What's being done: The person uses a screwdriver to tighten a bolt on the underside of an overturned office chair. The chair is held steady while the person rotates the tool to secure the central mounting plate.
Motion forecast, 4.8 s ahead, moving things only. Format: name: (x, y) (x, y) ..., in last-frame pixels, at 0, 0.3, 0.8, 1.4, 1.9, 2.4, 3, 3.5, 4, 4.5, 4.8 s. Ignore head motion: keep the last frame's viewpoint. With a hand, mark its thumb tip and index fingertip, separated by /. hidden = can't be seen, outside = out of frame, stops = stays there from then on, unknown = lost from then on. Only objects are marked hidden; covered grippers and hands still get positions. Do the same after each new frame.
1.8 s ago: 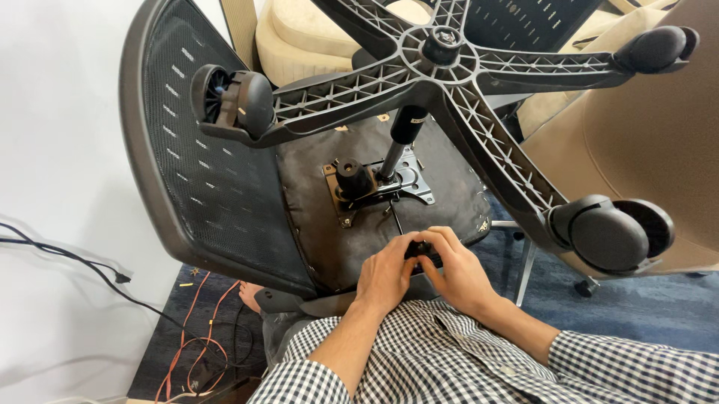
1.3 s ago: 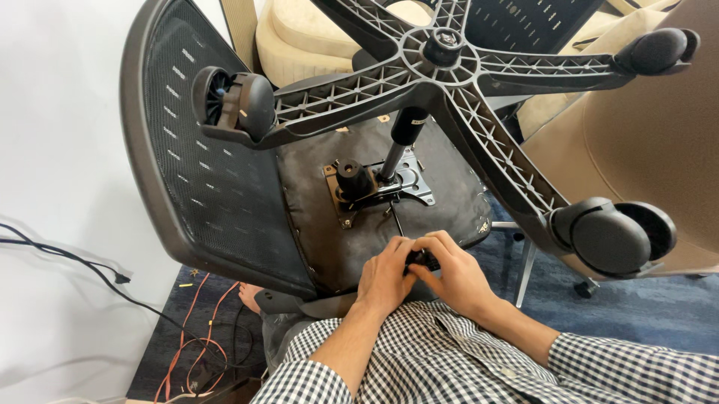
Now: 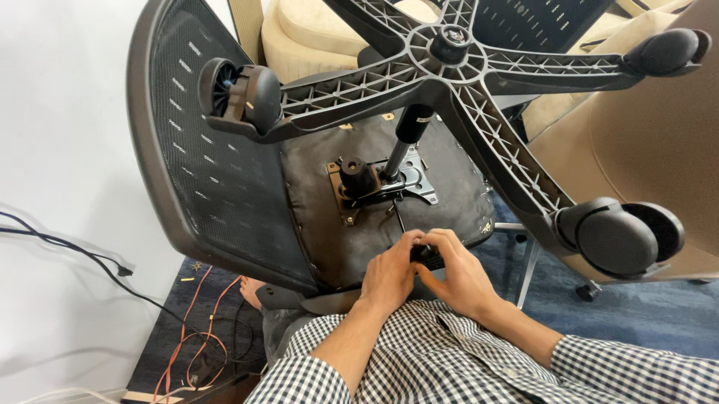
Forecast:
left hand: (413, 267)/(419, 236) (415, 267)/(418, 241) (411, 269)/(424, 238) (417, 270)/(416, 241) (413, 274)/(417, 244) (409, 269)/(416, 239) (416, 265)/(414, 236) (411, 263)/(411, 235) (413, 267)/(414, 247) (413, 268)/(412, 235) (421, 269)/(416, 250)
right hand: (419, 267)/(422, 240) (415, 268)/(423, 244) (420, 269)/(423, 243) (419, 266)/(423, 241) (415, 272)/(424, 248) (419, 274)/(420, 242) (415, 260)/(421, 237) (411, 263)/(420, 235) (411, 267)/(426, 243) (416, 268)/(421, 237) (417, 262)/(433, 252)

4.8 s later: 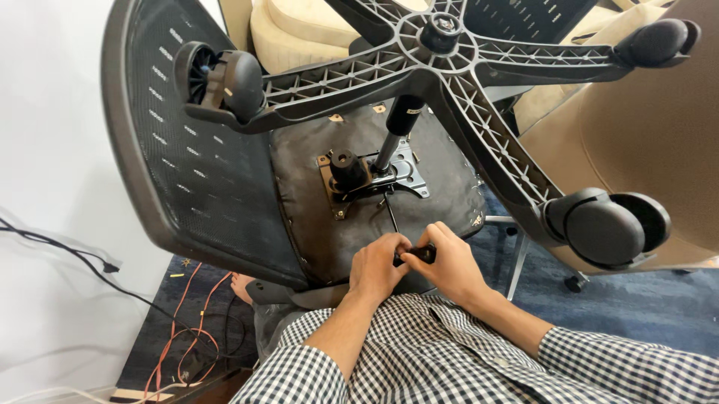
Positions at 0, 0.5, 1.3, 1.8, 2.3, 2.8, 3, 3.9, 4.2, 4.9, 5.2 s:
black-handled screwdriver: (417, 255) (414, 242) (401, 201) (399, 201) (403, 201) (404, 199) (405, 201) stops
left hand: (412, 263)/(407, 245) (412, 258)/(408, 233) (402, 227)/(392, 203) (404, 223)/(395, 201) (402, 223)/(395, 199) (403, 219)/(399, 194) (402, 222)/(398, 194) (405, 224)/(402, 198) stops
right hand: (407, 257)/(423, 246) (409, 252)/(421, 230) (396, 210)/(409, 193) (394, 207)/(399, 183) (400, 206)/(403, 183) (408, 203)/(405, 186) stops

